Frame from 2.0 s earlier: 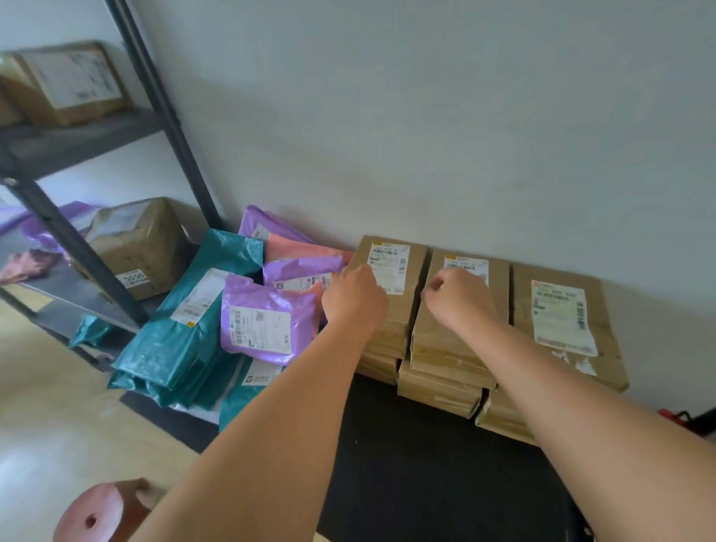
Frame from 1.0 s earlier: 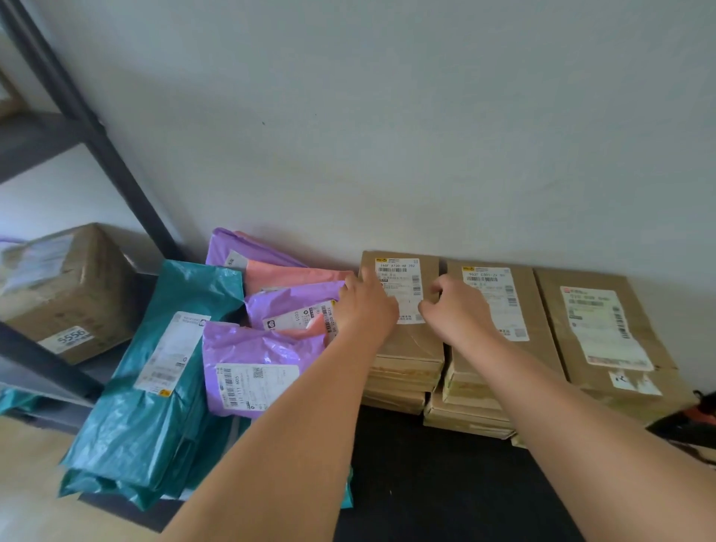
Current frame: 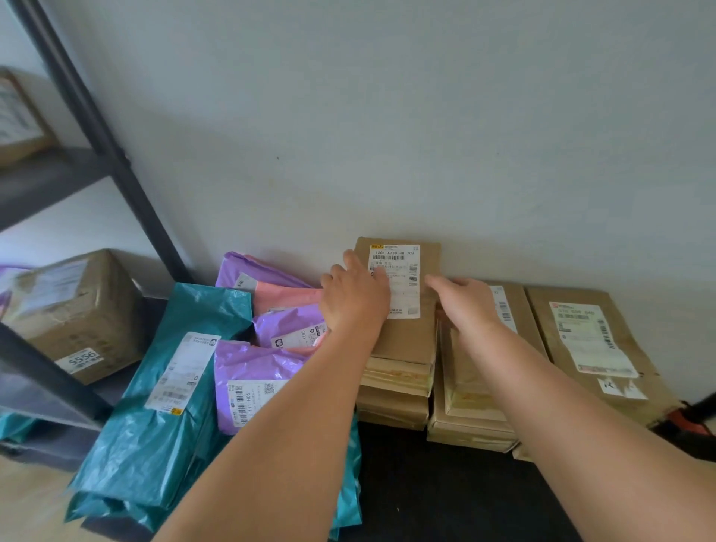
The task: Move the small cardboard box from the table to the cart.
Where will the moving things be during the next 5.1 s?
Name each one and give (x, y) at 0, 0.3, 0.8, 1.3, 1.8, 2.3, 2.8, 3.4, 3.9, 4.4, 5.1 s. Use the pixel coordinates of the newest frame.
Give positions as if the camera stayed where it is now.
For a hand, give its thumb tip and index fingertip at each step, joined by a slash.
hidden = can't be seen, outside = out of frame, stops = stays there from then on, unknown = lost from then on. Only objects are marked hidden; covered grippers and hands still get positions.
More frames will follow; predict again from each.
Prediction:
small cardboard box with yellow-marked label: (398, 307) (408, 304) (489, 306) outside outside outside outside outside outside outside outside
left hand: (373, 266)/(347, 257) (384, 245)/(361, 238) (472, 229)/(443, 247) outside/(715, 366) outside outside outside outside outside outside outside
right hand: (426, 274)/(432, 282) (425, 272)/(433, 279) (523, 283)/(529, 293) outside outside unknown

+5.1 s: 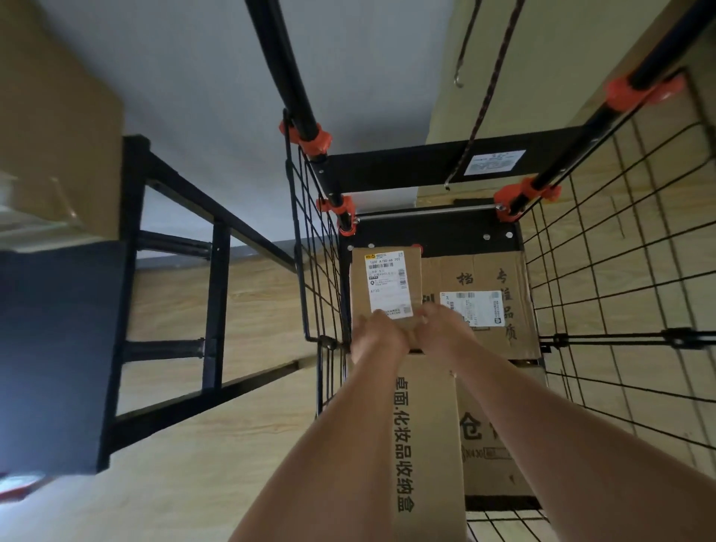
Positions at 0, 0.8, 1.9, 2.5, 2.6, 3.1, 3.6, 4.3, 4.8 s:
left hand: (386, 335)/(382, 325) (293, 369)/(301, 342) outside outside outside outside outside outside outside
right hand: (423, 325)/(415, 313) (368, 354)/(366, 352) outside outside outside outside outside outside outside

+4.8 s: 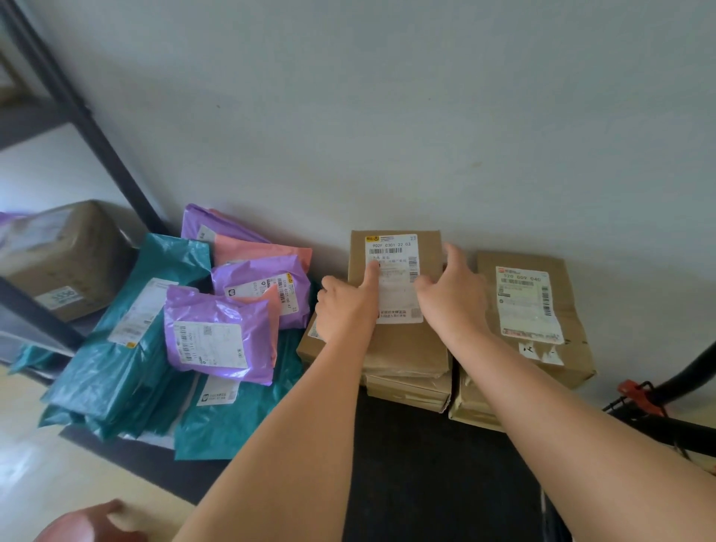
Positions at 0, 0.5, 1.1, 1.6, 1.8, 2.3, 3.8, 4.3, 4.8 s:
small cardboard box with yellow-marked label: (397, 300) (371, 324) (436, 513) outside outside outside outside outside outside
left hand: (374, 260)/(340, 285) (332, 287)/(318, 313) (383, 468)/(366, 469) outside outside outside outside outside outside
right hand: (424, 271)/(447, 237) (403, 294)/(417, 297) (494, 517)/(508, 456) outside outside outside outside outside outside

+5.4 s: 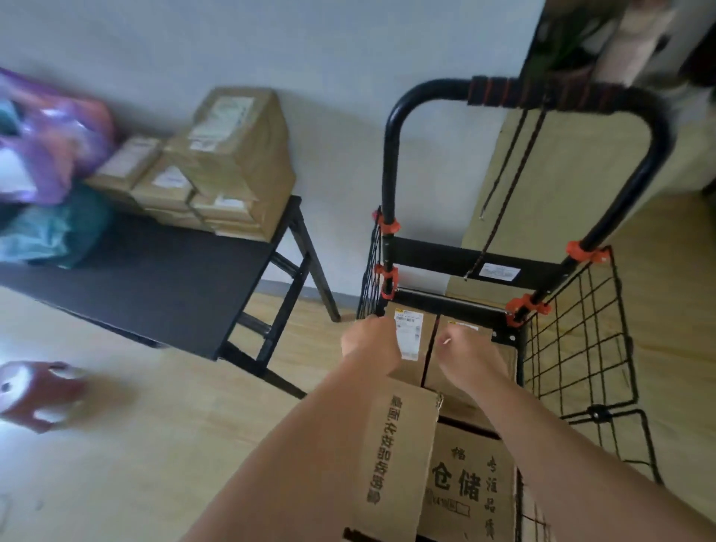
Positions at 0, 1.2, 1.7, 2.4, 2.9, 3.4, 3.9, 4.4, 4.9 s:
small cardboard box with greenish label: (233, 140) (233, 140) (233, 140) (233, 140) (268, 160) (264, 160) (248, 158) (210, 205) (207, 258)
left hand: (384, 349)/(387, 339) (36, 312)/(59, 296) (92, 207)/(101, 192) (166, 102)/(173, 108) (211, 116)/(214, 133) (214, 124)/(228, 151) (197, 123)/(212, 142) (141, 162)/(175, 179) (122, 218)/(169, 228)
right hand: (440, 339)/(437, 346) (88, 287)/(96, 295) (134, 162)/(134, 173) (235, 97)/(229, 101) (246, 122)/(275, 134) (245, 133)/(246, 151) (226, 141)/(252, 143) (183, 194)/(231, 187) (180, 264)/(227, 248)

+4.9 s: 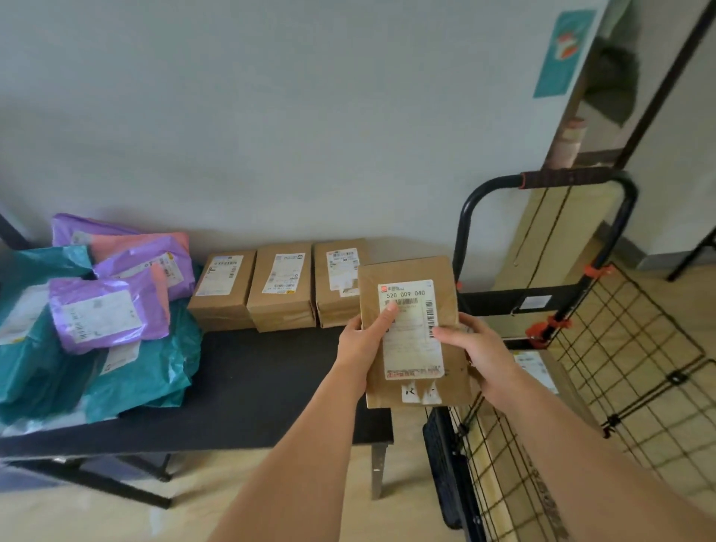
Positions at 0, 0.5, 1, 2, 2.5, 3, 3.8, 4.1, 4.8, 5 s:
small cardboard box with greenish label: (412, 332) (543, 334) (663, 335) (601, 372) (584, 384) (583, 389) (580, 379) stops
left hand: (398, 305)/(387, 313) (546, 306)/(518, 312) (667, 307)/(636, 324) (604, 375)/(582, 363) (585, 390)/(569, 381) (577, 394)/(561, 376) (587, 402)/(574, 391) (585, 391)/(573, 385) (475, 433)/(463, 411) (435, 472)/(426, 455)
right hand: (428, 335)/(442, 316) (577, 338)/(578, 328) outside/(708, 343) (628, 380)/(630, 375) (611, 389)/(613, 388) (604, 404)/(600, 387) (611, 388)/(616, 396) (602, 377)/(603, 381) (516, 399)/(514, 412) (475, 440)/(473, 452)

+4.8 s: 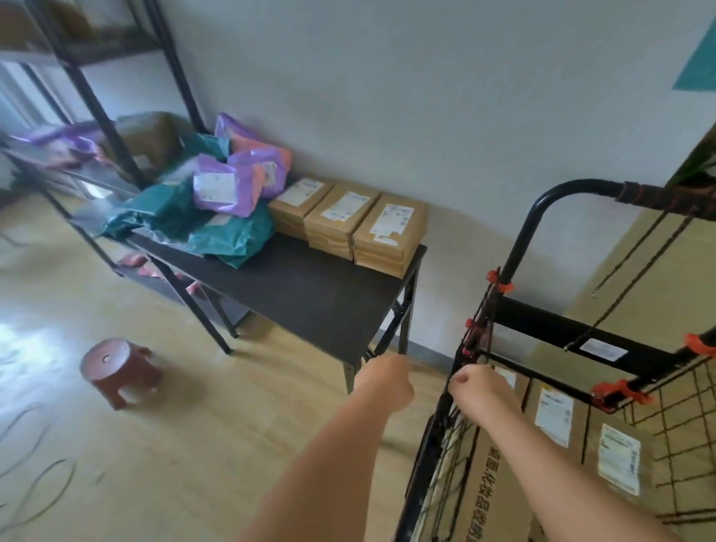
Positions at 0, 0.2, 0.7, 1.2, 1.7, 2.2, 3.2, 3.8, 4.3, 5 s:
small cardboard box with torn label: (390, 232) (390, 232) (390, 232) (390, 232) (390, 232) (390, 232) (397, 244) (400, 248) (395, 239) (425, 320)
left hand: (400, 380)/(408, 365) (349, 384)/(355, 375) (267, 344)/(275, 324) (279, 276)/(283, 262) (331, 230)/(337, 220) (373, 217)/(376, 207) (378, 230)/(379, 213) (402, 215)/(373, 219) (381, 209)/(345, 217) (390, 254)/(375, 261)
right hand: (458, 379)/(449, 389) (396, 385)/(391, 393) (305, 335)/(309, 360) (308, 262)/(310, 280) (361, 216)/(361, 231) (385, 213)/(411, 210) (383, 244)/(405, 254) (397, 231)/(412, 247) (413, 234)/(441, 265) (451, 314)/(474, 348)

